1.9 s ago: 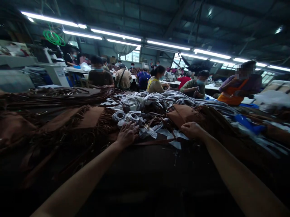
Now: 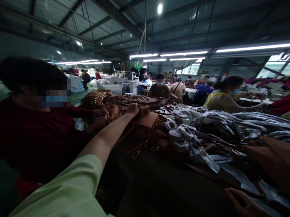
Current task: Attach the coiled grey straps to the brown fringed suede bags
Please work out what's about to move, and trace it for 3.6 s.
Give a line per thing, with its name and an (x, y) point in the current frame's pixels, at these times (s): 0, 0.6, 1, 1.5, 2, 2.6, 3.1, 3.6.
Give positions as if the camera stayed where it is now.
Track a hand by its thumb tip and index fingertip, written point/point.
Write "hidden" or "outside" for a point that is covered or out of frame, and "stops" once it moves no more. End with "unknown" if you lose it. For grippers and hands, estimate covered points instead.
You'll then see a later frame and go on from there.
brown fringed suede bag: hidden (170, 151) (189, 166) (195, 177) (209, 180) (205, 183) (207, 185) (196, 172)

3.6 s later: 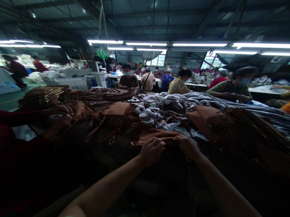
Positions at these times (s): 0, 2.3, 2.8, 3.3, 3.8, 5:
right hand: (176, 140)/(174, 141) (175, 135)/(171, 134) (179, 140)/(175, 139) (201, 141)/(198, 144) (207, 136)/(206, 136) (181, 140)/(178, 139)

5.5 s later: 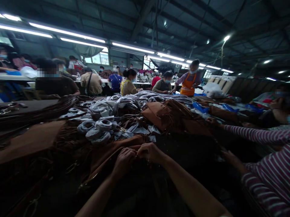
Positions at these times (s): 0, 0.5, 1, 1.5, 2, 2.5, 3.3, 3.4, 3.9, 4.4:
brown fringed suede bag: (118, 154) (119, 154) (120, 153) (121, 153) (120, 153) (121, 152) (121, 152) (120, 153) (122, 154) (125, 153)
coiled grey strap: (103, 125) (103, 125) (103, 125) (103, 125) (103, 125) (103, 125) (105, 129) (102, 124) (108, 143) (104, 148)
left hand: (137, 157)/(137, 159) (135, 154)/(136, 155) (133, 153)/(134, 152) (134, 153)/(134, 152) (133, 145)/(131, 144) (120, 135)/(120, 133) (111, 139)/(109, 136) (106, 129)/(104, 129) (114, 145)/(111, 143) (126, 145)/(127, 145)
right hand: (140, 156)/(137, 155) (139, 146)/(139, 149) (140, 157)/(138, 157) (138, 157)/(136, 158) (134, 149)/(134, 148) (132, 145)/(131, 145) stops

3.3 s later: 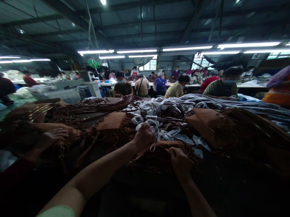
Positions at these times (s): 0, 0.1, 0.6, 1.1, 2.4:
brown fringed suede bag: (161, 151) (160, 151) (162, 153) (164, 154) (167, 153)
coiled grey strap: (150, 125) (148, 121) (152, 138) (148, 141) (148, 144)
left hand: (155, 135)/(153, 132) (151, 126)/(149, 125) (156, 142)/(154, 139) (166, 147)/(166, 147) (172, 142)/(170, 144)

